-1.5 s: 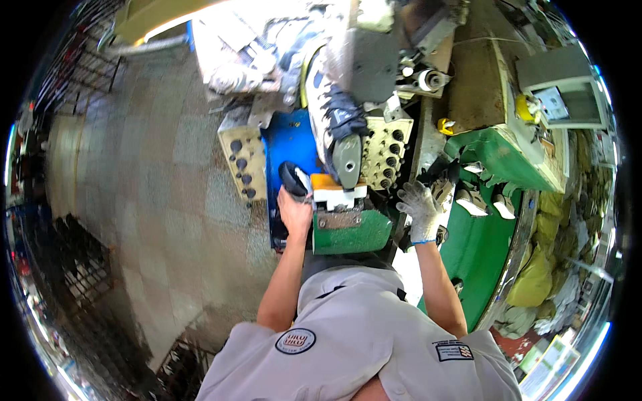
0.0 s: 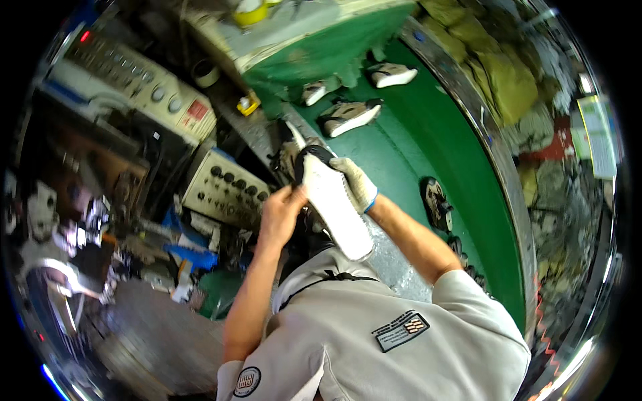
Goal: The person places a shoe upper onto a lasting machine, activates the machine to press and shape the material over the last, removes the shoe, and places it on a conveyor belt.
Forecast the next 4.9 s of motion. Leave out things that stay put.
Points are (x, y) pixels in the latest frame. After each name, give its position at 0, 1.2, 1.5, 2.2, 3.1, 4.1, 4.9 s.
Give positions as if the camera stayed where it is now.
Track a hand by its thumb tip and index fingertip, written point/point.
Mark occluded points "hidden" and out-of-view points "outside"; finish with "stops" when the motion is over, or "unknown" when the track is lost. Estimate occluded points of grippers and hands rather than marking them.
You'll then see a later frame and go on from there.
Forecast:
tan and black shoe on a last: (331, 200) (412, 201) stops
tan and black shoe on a last: (349, 116) (263, 130) (191, 201) (150, 292) (155, 252) (134, 247) (134, 250)
left hand: (306, 188)/(303, 192) (236, 157)/(217, 143) (172, 215)/(176, 209) (118, 281)/(110, 242) (138, 251)/(142, 250) (134, 261)/(129, 251) (144, 255)/(152, 245)
right hand: (333, 161)/(314, 170) (291, 164)/(312, 123) (253, 204)/(247, 158) (222, 298)/(187, 254) (176, 217)/(168, 232) (138, 222)/(139, 216) (140, 227)/(140, 229)

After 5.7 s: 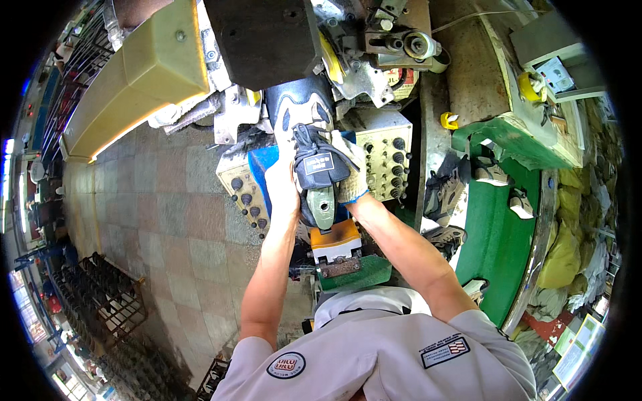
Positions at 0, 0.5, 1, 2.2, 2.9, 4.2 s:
tan and black shoe on a last: (308, 212) (308, 212) (308, 212) (367, 301) (415, 299) (478, 269)
left hand: (285, 152)/(300, 154) (293, 153)/(311, 158) (298, 218)/(282, 212) (362, 316)/(348, 285) (415, 245)/(418, 232) (415, 194)/(406, 184)
right hand: (335, 134)/(318, 135) (334, 133)/(323, 140) (429, 177)/(411, 169) (355, 254)/(312, 278) (424, 262)/(399, 238) (488, 240)/(481, 247)

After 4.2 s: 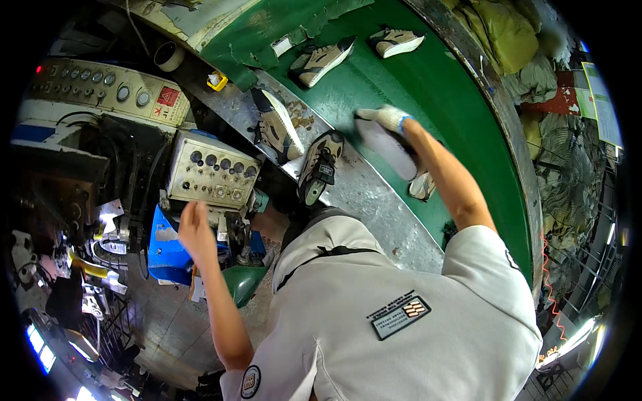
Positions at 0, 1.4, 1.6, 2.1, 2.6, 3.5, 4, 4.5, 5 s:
tan and black shoe on a last: (386, 146) (401, 136) stops
tan and black shoe on a last: (135, 272) (135, 272) (135, 272) (135, 272) (135, 272) (135, 272) (135, 272) (193, 307) (155, 379)
tan and black shoe on a last: (321, 62) (188, 230) (175, 244) (138, 257) (138, 259) (134, 268) (134, 281) stops
left hand: (201, 205)/(197, 201) (144, 248)/(147, 242) (141, 262)/(143, 257) (128, 277)/(123, 268) (142, 271)/(145, 257) (146, 267)/(146, 258) (212, 274)/(210, 276) (227, 270)/(221, 269) (191, 323)/(185, 311)
right hand: (361, 114)/(370, 123) (169, 234)/(164, 227) (154, 247)/(152, 237) (130, 252)/(128, 244) (132, 246)/(131, 240) (139, 239)/(141, 240) (188, 190)/(183, 189) (190, 211)/(193, 199) (164, 300)/(157, 297)

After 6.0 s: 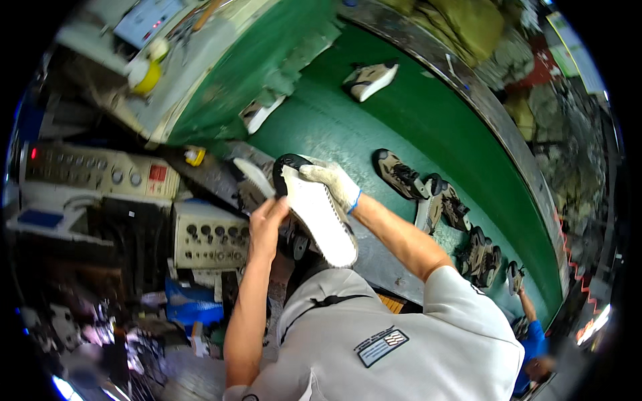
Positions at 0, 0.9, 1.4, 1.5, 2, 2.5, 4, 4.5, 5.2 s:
tan and black shoe on a last: (315, 208) (408, 184) stops
tan and black shoe on a last: (371, 80) (371, 83) (230, 215) (198, 256) (168, 322) (149, 324) stops
left hand: (283, 204)/(285, 198) (281, 257)/(284, 256) (184, 242)/(188, 229) (166, 263)/(172, 250) (161, 328)/(158, 324) (148, 331)/(143, 328) (162, 319)/(170, 312) (159, 319)/(162, 307) (160, 317)/(165, 307)
right hand: (307, 168)/(293, 162) (368, 87)/(367, 88) (246, 192)/(234, 196) (215, 228)/(204, 238) (169, 299)/(166, 296) (146, 303)/(141, 294) (155, 298)/(157, 301) (150, 300)/(155, 303) (154, 303)/(157, 299)

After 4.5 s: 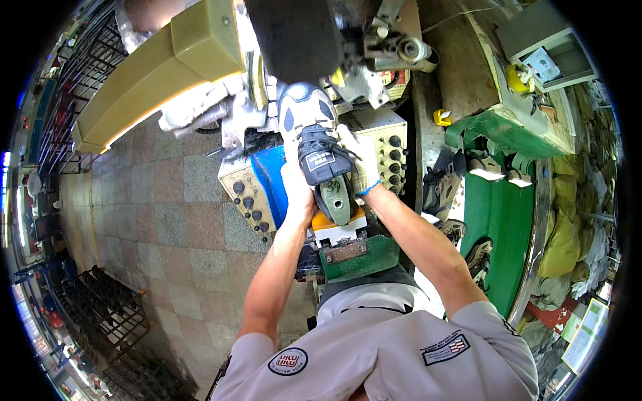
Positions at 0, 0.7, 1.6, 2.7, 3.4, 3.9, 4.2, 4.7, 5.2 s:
tan and black shoe on a last: (309, 261) (309, 261) (309, 261) (304, 220) (423, 274) (477, 264) (481, 276) (493, 274) (493, 274)
tan and black shoe on a last: (485, 166) (485, 166) (485, 166) (485, 166) (485, 166) (485, 166) (485, 166) (485, 166) (484, 180)
left hand: (294, 148)/(313, 146) (291, 147)/(310, 150) (294, 148)/(310, 150) (324, 224)/(298, 219) (381, 271)/(363, 238) (470, 243)/(464, 239) (454, 252)/(447, 241) (437, 255)/(431, 246) (424, 248)/(420, 241)
right hand: (340, 129)/(329, 137) (332, 136)/(326, 136) (340, 127)/(329, 138) (429, 186)/(413, 181) (434, 229)/(410, 203) (493, 231)/(481, 227) (502, 249)/(492, 250) (484, 197)/(479, 207) (483, 186)/(477, 183)

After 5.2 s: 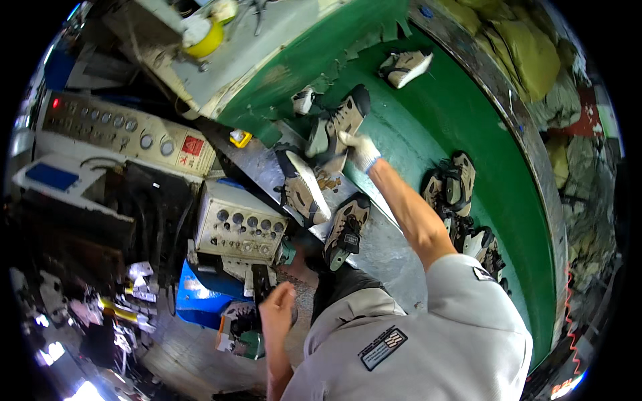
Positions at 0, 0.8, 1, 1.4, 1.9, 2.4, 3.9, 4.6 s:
tan and black shoe on a last: (166, 323) (166, 323) (166, 323) (166, 323) (166, 323) (166, 323) (233, 315) (220, 375)
tan and black shoe on a last: (338, 125) (193, 307) (179, 314) (164, 309) (167, 306) (168, 307) (171, 313) (171, 313)
left hand: (291, 292)/(289, 285) (178, 313)/(176, 305) (173, 322)/(168, 314) (168, 314)/(168, 304) (173, 308)/(179, 300) (171, 308)/(180, 301) (253, 308)/(251, 310) (239, 367)/(224, 355)
right hand: (341, 135)/(338, 133) (194, 287)/(191, 284) (176, 301)/(174, 292) (159, 295)/(159, 289) (168, 291)/(169, 293) (170, 290)/(169, 294) (227, 265)/(231, 256) (209, 316)/(210, 296)

